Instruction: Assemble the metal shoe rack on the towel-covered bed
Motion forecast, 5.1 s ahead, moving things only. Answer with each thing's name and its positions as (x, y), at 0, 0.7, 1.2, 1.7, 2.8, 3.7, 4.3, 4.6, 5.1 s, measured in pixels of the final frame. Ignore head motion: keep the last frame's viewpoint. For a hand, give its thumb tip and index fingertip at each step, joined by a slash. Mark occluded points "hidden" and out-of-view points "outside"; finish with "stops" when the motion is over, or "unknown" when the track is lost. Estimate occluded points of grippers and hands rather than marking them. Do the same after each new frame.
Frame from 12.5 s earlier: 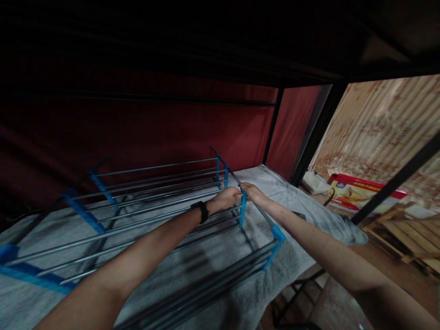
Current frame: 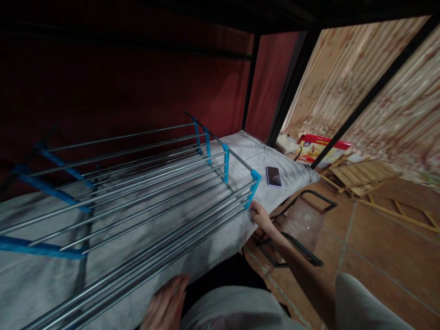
metal shoe rack with blue connectors: (141, 204) (146, 199) (148, 200) (147, 202) (172, 205) (135, 215) (147, 214) (142, 218) (136, 220)

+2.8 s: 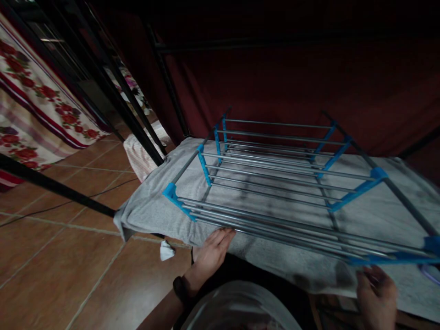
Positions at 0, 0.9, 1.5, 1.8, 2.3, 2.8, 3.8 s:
metal shoe rack with blue connectors: (275, 191) (267, 183) (270, 187) (269, 188) stops
left hand: (225, 244)/(235, 234) (178, 192)/(183, 184) (182, 198)/(179, 190) (177, 187)/(178, 176) (176, 185)/(180, 179) (163, 182)/(181, 178) (168, 182)/(183, 180)

